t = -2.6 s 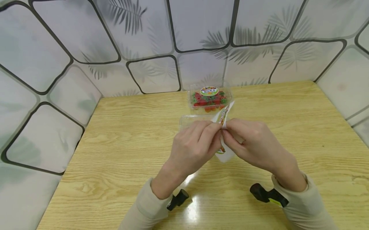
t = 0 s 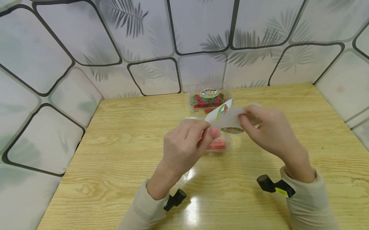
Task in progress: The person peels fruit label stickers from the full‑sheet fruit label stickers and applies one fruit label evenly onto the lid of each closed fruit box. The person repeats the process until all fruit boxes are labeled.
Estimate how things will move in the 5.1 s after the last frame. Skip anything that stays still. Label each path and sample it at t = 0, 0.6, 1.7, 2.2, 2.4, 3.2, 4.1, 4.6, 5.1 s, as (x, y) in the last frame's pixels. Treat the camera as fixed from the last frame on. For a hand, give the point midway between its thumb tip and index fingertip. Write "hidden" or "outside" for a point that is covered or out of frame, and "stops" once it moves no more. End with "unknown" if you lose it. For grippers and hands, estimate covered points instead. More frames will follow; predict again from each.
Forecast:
white sticker backing sheet: (231, 119) (242, 111) (262, 113) (269, 130) (270, 131) (269, 123) (269, 127) (272, 125) (276, 118)
left hand: (208, 127) (200, 123) unknown
right hand: (241, 118) (250, 112) (266, 94) (276, 113) (280, 113) (275, 117) (275, 122) (268, 121) (268, 115)

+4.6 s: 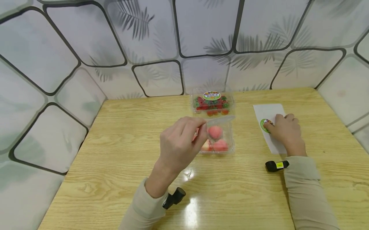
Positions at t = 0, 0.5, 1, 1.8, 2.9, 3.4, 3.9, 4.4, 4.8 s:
white sticker backing sheet: (274, 127) (278, 121) (279, 120) stops
oval fruit label sticker: (220, 119) (219, 119) (219, 120) (215, 117) (218, 118) (218, 118) (213, 124) stops
left hand: (203, 123) (202, 123) (202, 123) (200, 119) (205, 122) (204, 121) (208, 122) (215, 125) (209, 121)
right hand: (270, 123) (270, 118) (270, 117) (260, 107) (232, 122) (230, 122) (223, 123) (217, 127) (223, 124)

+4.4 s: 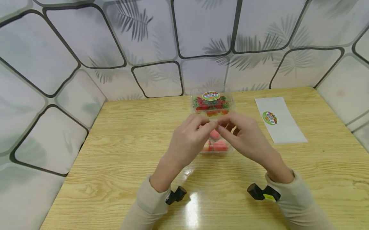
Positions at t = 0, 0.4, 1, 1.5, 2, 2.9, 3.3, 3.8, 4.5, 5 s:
oval fruit label sticker: (214, 123) (213, 122) (217, 114) (214, 114) (213, 117) (208, 123) (208, 127) (208, 128) (207, 131) (207, 132)
left hand: (214, 125) (207, 121) (203, 120) (201, 120) (201, 122) (199, 125) (199, 128) (198, 130) (197, 133) (197, 134)
right hand: (216, 127) (222, 124) (228, 119) (226, 118) (225, 119) (219, 127) (217, 130) (217, 132) (217, 134) (216, 135)

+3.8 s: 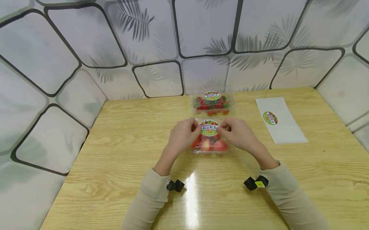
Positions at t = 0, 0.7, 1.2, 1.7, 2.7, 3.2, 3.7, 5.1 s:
left hand: (199, 129) (198, 132) (198, 133) (198, 134) (198, 134) (200, 135) (199, 139) (200, 136)
right hand: (218, 131) (217, 134) (217, 134) (217, 135) (217, 136) (217, 136) (217, 134) (210, 132)

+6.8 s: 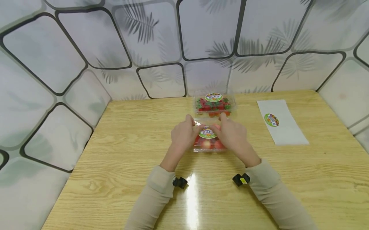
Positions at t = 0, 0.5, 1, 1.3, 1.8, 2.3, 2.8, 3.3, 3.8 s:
left hand: (198, 126) (194, 122) (194, 120) (195, 122) (195, 125) (194, 132) (193, 132) (191, 132) (187, 131)
right hand: (215, 123) (219, 123) (221, 122) (219, 125) (220, 134) (222, 135) (222, 135) (223, 134) (219, 133)

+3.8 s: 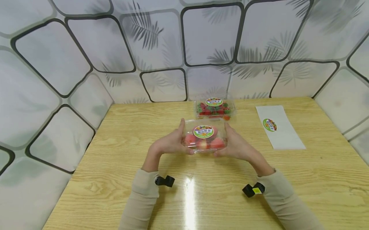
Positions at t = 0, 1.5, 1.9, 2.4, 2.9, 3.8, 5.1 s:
oval fruit label sticker: (204, 132) (192, 129) (189, 127) (184, 124) (180, 123) (174, 118) (169, 115)
clear plastic box of peaches: (204, 135) (193, 132) (189, 131) (184, 128) (181, 127) (175, 122) (169, 119)
left hand: (189, 133) (177, 130) (174, 129) (170, 127) (166, 126) (160, 122) (155, 121)
right hand: (219, 136) (206, 133) (203, 130) (198, 127) (195, 127) (192, 122) (184, 121)

